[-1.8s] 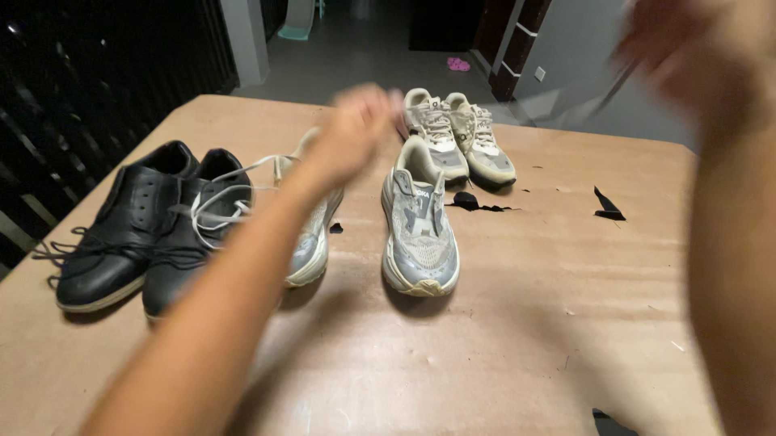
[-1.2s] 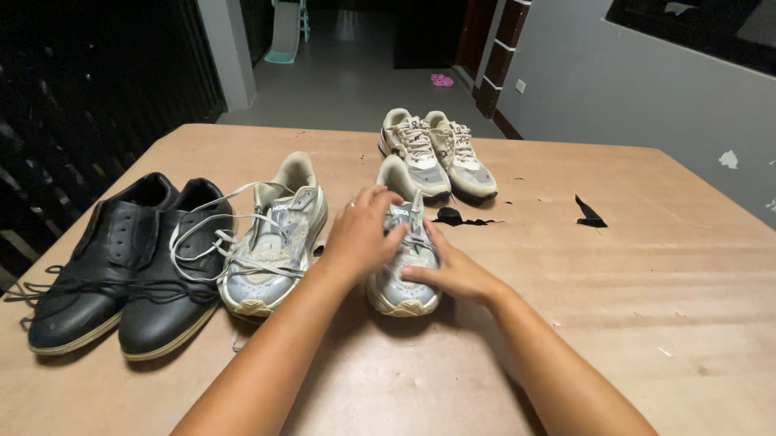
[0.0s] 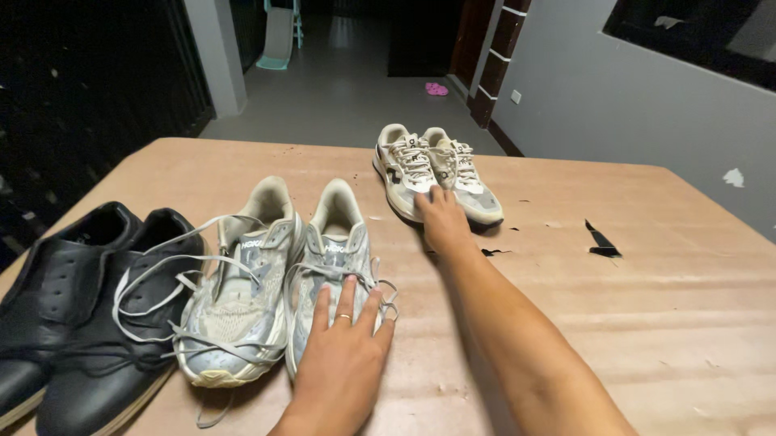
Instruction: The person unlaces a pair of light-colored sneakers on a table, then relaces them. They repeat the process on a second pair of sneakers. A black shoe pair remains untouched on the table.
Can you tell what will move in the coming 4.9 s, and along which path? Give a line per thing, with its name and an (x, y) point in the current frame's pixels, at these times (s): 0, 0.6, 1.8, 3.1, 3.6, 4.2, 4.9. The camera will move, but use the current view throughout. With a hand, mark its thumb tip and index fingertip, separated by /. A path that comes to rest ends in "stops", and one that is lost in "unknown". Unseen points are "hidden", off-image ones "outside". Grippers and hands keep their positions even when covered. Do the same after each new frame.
silver-blue mesh running shoe: (333, 272) (362, 237) (371, 280) stops
cream and gray sneaker with black logo: (464, 182) (475, 246) (481, 312) (473, 328) (465, 325) (473, 330) (454, 334)
cream shoelace: (464, 166) (476, 228) (477, 280) (473, 294) (463, 289) (468, 303) (447, 294)
left hand: (375, 343)/(391, 301) (392, 298)/(400, 263) (455, 246)/(453, 240) (485, 258)/(471, 262) (481, 206)/(472, 221) (479, 270)/(469, 256) (457, 240)/(453, 238)
right hand: (430, 223)/(416, 198) (465, 322)/(459, 294) (488, 249)/(483, 244) (495, 280)/(502, 276) (488, 276)/(489, 261) (477, 272)/(474, 244) (461, 287)/(477, 247)

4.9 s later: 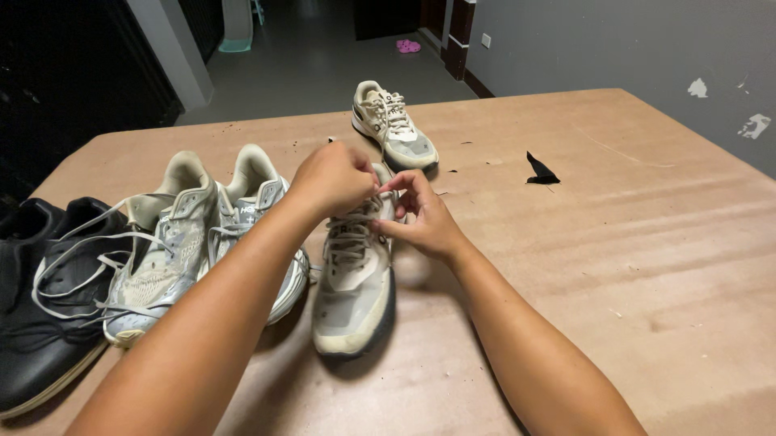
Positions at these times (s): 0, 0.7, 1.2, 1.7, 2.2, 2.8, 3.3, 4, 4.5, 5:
cream and gray sneaker with black logo: (354, 269) (348, 264) (346, 266) (346, 270) (347, 265) (347, 262) (360, 269) (408, 261) (420, 250) (418, 254)
cream shoelace: (352, 235) (350, 233) (375, 207) (379, 204) (404, 178) (347, 228) (366, 212) (385, 213) (411, 221) (412, 222)
left hand: (368, 183)/(368, 183) (380, 176)/(367, 190) (390, 207)/(397, 164) (384, 224)/(382, 175) (380, 224)/(381, 191) (327, 209)/(331, 198) (353, 183)/(354, 182) (350, 166)/(351, 160) (350, 157)/(354, 153) (383, 208)/(399, 195)
right hand: (376, 228)/(388, 187) (372, 232)/(373, 200) (393, 201)/(386, 194) (392, 199)/(387, 198) (457, 155)/(460, 171) (347, 228)/(352, 189) (347, 223)/(365, 176) (377, 245)/(374, 193) (413, 204)/(402, 183) (424, 184)/(426, 180)

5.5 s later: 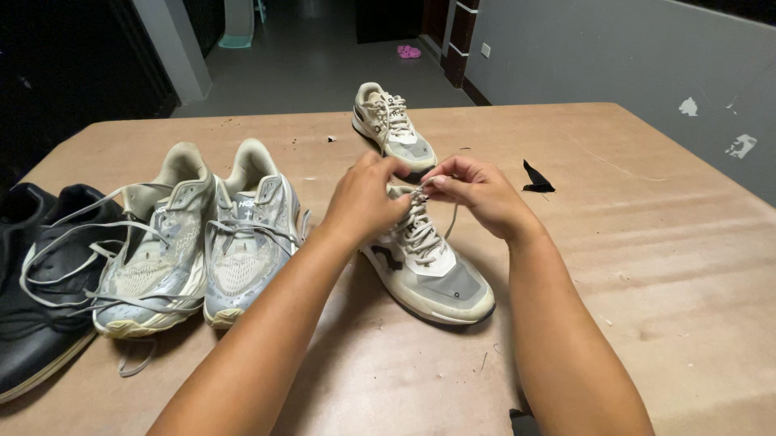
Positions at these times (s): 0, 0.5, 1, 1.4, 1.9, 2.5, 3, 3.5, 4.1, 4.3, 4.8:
cream and gray sneaker with black logo: (422, 258) (423, 256) (420, 258) (420, 260) (420, 260) (420, 259) (418, 261) (407, 256) stops
cream shoelace: (418, 223) (419, 222) (415, 224) (416, 228) (417, 229) (414, 225) (413, 227) (399, 221) (407, 202) (407, 206) (411, 218)
left hand: (409, 195)/(407, 179) (409, 191)/(411, 185) (400, 185)/(408, 187) (404, 190)/(412, 185) (414, 188)/(412, 182) (403, 179)/(401, 181) (395, 181)/(388, 182) (379, 174)/(381, 167) (342, 124)/(342, 115) (343, 129)/(334, 116) (421, 136)/(434, 147)
right hand: (439, 178)/(432, 176) (426, 182)/(420, 180) (418, 185)/(415, 190) (414, 189)/(418, 196) (421, 180)/(412, 189) (417, 187)/(411, 187) (415, 186)/(409, 190) (408, 180)/(405, 182) (442, 165)/(443, 158) (442, 160)/(444, 152) (433, 192)/(423, 164)

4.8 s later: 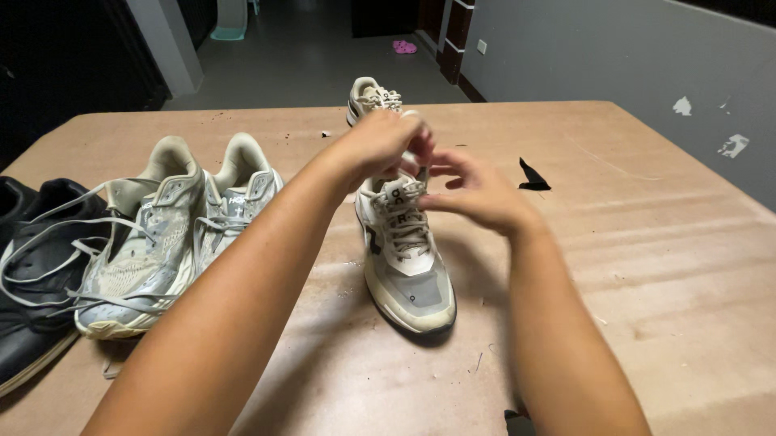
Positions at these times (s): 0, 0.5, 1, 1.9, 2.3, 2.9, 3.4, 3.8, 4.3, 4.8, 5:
cream and gray sneaker with black logo: (405, 252) (407, 245) (234, 325) (407, 253) (408, 260) (404, 265) (404, 264) (400, 265) (404, 264) (397, 267) (396, 267)
cream shoelace: (407, 216) (410, 208) (207, 294) (408, 229) (408, 231) (393, 239) (393, 239) (395, 232) (398, 227) (399, 231) (398, 234)
left hand: (418, 132)/(431, 143) (380, 187)/(374, 189) (94, 207)/(86, 210) (381, 197)/(380, 199) (382, 211)/(361, 211) (375, 214)/(388, 205) (364, 213)/(360, 198) (361, 204)/(366, 191) (358, 183)/(357, 176) (372, 219)/(365, 207) (373, 216)/(363, 212)
right hand: (430, 190)/(420, 160) (518, 128)/(534, 133) (215, 315)/(218, 244) (415, 223)/(423, 201) (401, 235)/(416, 205) (404, 240)/(417, 207) (402, 238)/(421, 205) (400, 232)/(421, 205) (415, 227)/(421, 208) (430, 187)/(420, 194) (423, 190)/(426, 198)

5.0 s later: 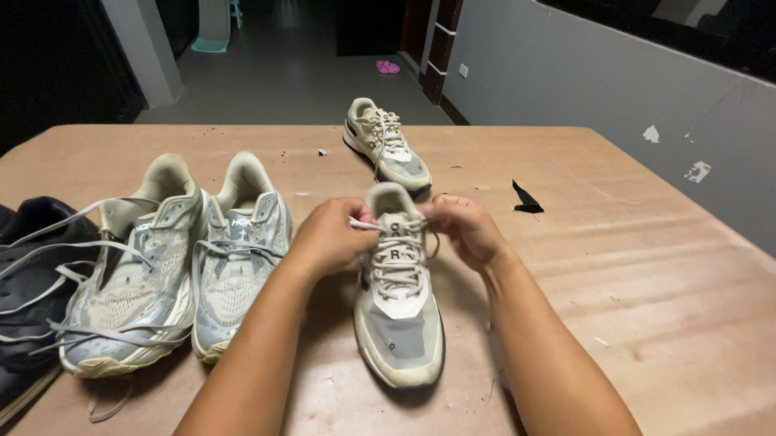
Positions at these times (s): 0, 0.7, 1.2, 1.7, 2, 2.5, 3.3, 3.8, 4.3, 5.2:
cream and gray sneaker with black logo: (398, 288) (404, 287) (406, 291) (408, 287) (406, 287) (405, 285) (417, 284) (418, 286) (417, 289) (408, 284)
cream shoelace: (398, 254) (409, 246) (406, 262) (392, 246) (389, 246) (400, 259) (416, 253) (419, 254) (413, 255) (405, 262)
left hand: (377, 237)/(366, 233) (378, 236)/(372, 233) (389, 204)/(395, 214) (309, 159)/(315, 170) (301, 168)/(314, 168) (294, 190)/(277, 161) (395, 243)/(387, 231) (396, 208)/(396, 202) (401, 218)/(391, 212) (368, 247)/(384, 248)
right hand: (425, 212)/(427, 220) (572, 155)/(566, 170) (412, 263)/(405, 208) (406, 268)/(417, 231) (408, 267)/(415, 230) (426, 239)/(424, 206) (431, 233)/(438, 241) (446, 185)/(451, 145) (399, 211)/(408, 216) (438, 233)/(435, 191)

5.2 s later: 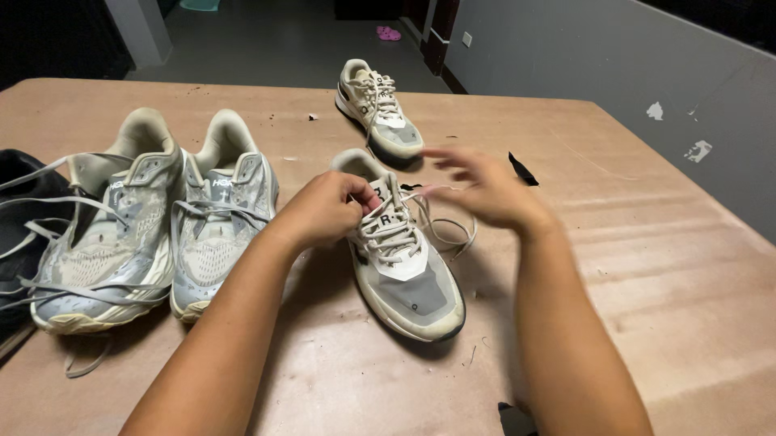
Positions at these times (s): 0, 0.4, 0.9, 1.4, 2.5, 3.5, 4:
cream and gray sneaker with black logo: (400, 252) (405, 251) (373, 254) (375, 257) (373, 261) (373, 261) (381, 265)
cream shoelace: (398, 230) (402, 224) (369, 229) (361, 222) (364, 240) (374, 232) (376, 237)
left hand: (360, 213)/(376, 216) (371, 170)/(372, 181) (298, 172)/(299, 187) (208, 111)/(212, 108) (327, 170)/(338, 157) (353, 156)/(355, 165) (361, 191)/(378, 179)
right hand: (433, 201)/(431, 158) (398, 236)/(400, 185) (389, 240)/(407, 201) (378, 244)/(395, 198) (363, 222)/(361, 213) (360, 182)/(362, 201) (353, 208)/(353, 217)

